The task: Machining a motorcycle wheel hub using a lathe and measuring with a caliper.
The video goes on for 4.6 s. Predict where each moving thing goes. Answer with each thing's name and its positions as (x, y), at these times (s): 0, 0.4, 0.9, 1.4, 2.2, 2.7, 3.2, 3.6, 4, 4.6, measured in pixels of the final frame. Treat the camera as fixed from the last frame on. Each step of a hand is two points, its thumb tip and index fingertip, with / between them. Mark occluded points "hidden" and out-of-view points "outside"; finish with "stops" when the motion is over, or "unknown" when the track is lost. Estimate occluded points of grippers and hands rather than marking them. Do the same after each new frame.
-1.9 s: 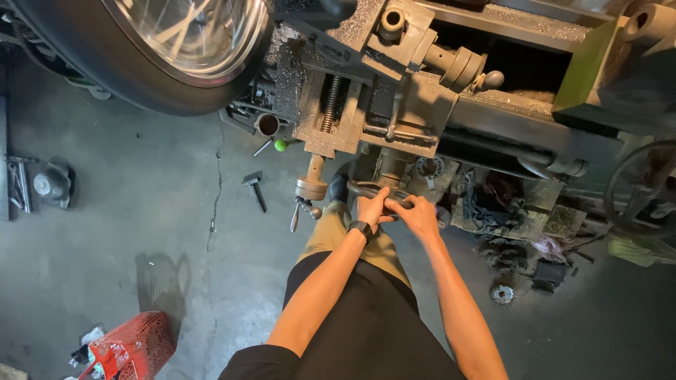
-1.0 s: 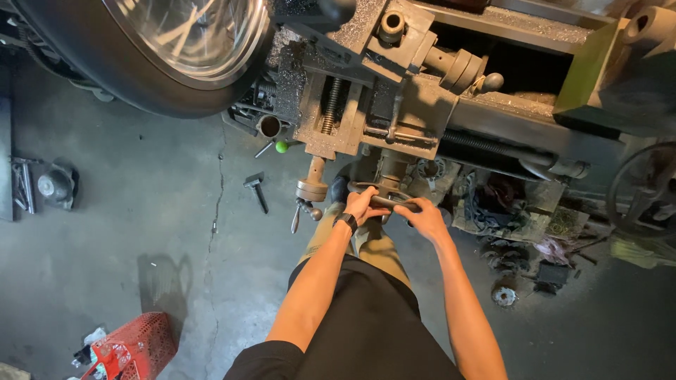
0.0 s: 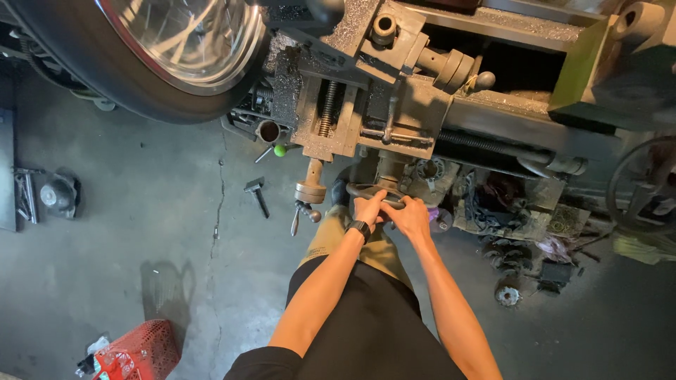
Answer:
left hand: (383, 190)/(381, 196) (376, 191)/(375, 201) (373, 190)/(375, 196) (375, 190)/(378, 195) (370, 190)/(372, 193) stops
right hand: (381, 206)/(401, 203) (373, 205)/(397, 201) (381, 207)/(394, 208) (375, 206)/(395, 202) (370, 206)/(393, 199) (370, 205)/(392, 200) (369, 206)/(390, 202) stops

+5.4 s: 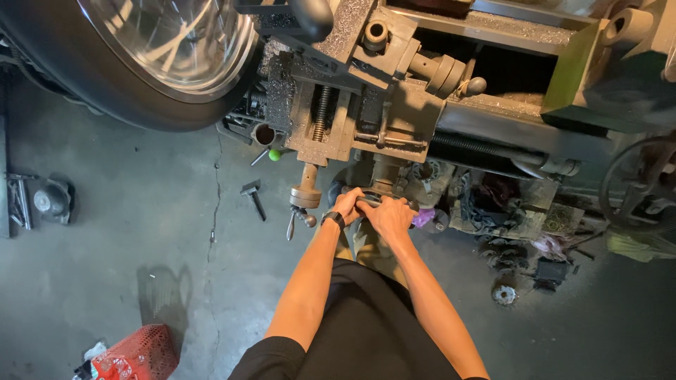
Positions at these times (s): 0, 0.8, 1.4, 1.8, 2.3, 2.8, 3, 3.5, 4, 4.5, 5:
right hand: (359, 206)/(380, 205) (358, 206)/(380, 207) (357, 205)/(381, 208) (356, 204)/(379, 207) (355, 204)/(379, 206) (381, 211)/(400, 201) (382, 206)/(402, 200) stops

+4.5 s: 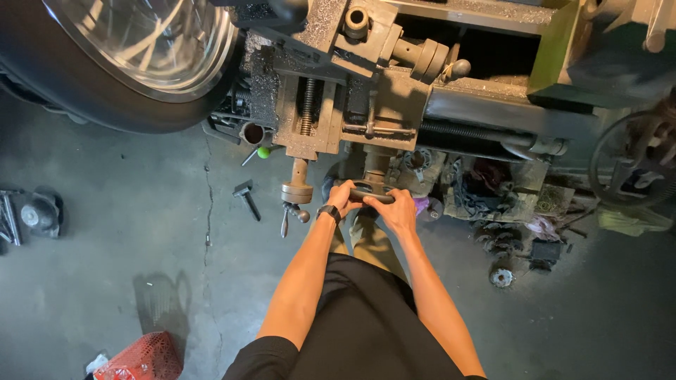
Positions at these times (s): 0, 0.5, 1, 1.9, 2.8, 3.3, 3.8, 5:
left hand: (353, 183)/(357, 188) (354, 184)/(358, 187) (354, 184)/(358, 185) (373, 204)/(361, 198) (380, 206)/(364, 196) (387, 208)/(370, 198) (389, 208)/(371, 199) (374, 206)/(355, 196)
right hand: (367, 201)/(389, 195) (366, 201)/(389, 196) (366, 201)/(388, 196) (397, 189)/(407, 188) (404, 191)/(404, 193) (392, 187)/(398, 190) (396, 193)/(398, 184) (396, 192)/(399, 185)

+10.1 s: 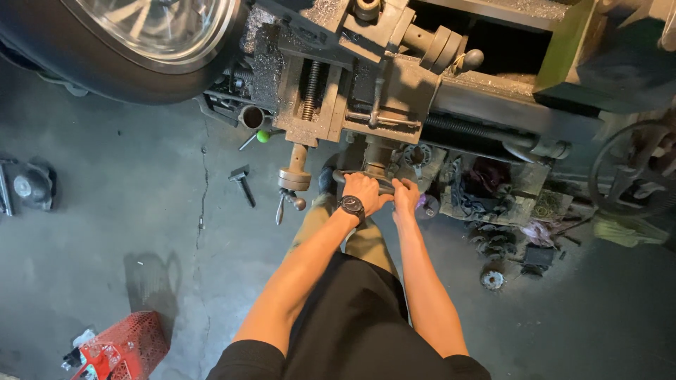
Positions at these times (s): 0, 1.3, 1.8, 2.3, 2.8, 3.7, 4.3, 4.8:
metal lathe carriage handwheel: (370, 183) (373, 189) (373, 188) (371, 186) (370, 186) (372, 190) (373, 188) (384, 205)
left hand: (392, 199)/(368, 191) (371, 197)/(355, 188) (378, 198)/(361, 189) (387, 199)/(368, 188) (391, 200)/(373, 189) (368, 200)/(358, 183) (379, 197)/(360, 187) (399, 220)/(396, 203)
right hand: (396, 179)/(401, 178) (400, 187)/(405, 179) (404, 183)/(403, 181) (402, 179)/(398, 182) (395, 187)/(398, 178) (399, 188)/(401, 180) (407, 185)/(399, 187) (370, 229)/(370, 226)

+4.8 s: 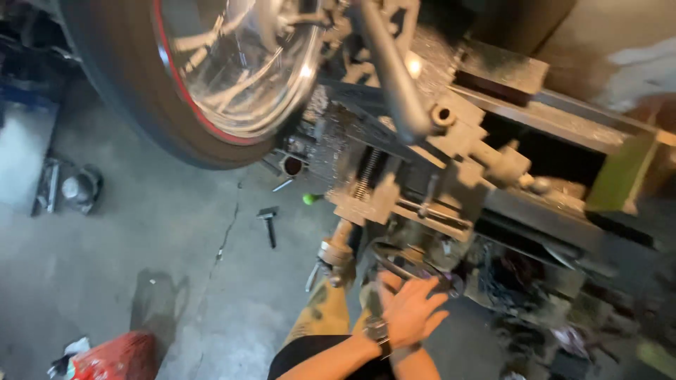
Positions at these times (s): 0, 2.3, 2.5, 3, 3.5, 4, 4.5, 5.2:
metal lathe carriage handwheel: (412, 269) (450, 264) (465, 279) stops
steel vernier caliper: hidden hidden hidden hidden hidden hidden (630, 106) (571, 227)
left hand: (442, 316)/(441, 297) (193, 127)/(204, 128) (190, 132)/(210, 130) (306, 232)/(313, 239) (409, 276)/(408, 276) (432, 286)/(433, 286) (434, 265)/(436, 265) (402, 254)/(403, 254)
right hand: (399, 301)/(399, 297) (294, 286)/(299, 273) (259, 247)/(263, 237) (441, 288)/(442, 284) (478, 290)/(503, 290) (421, 288)/(426, 286) (632, 180)/(615, 177) (560, 264)/(559, 249)

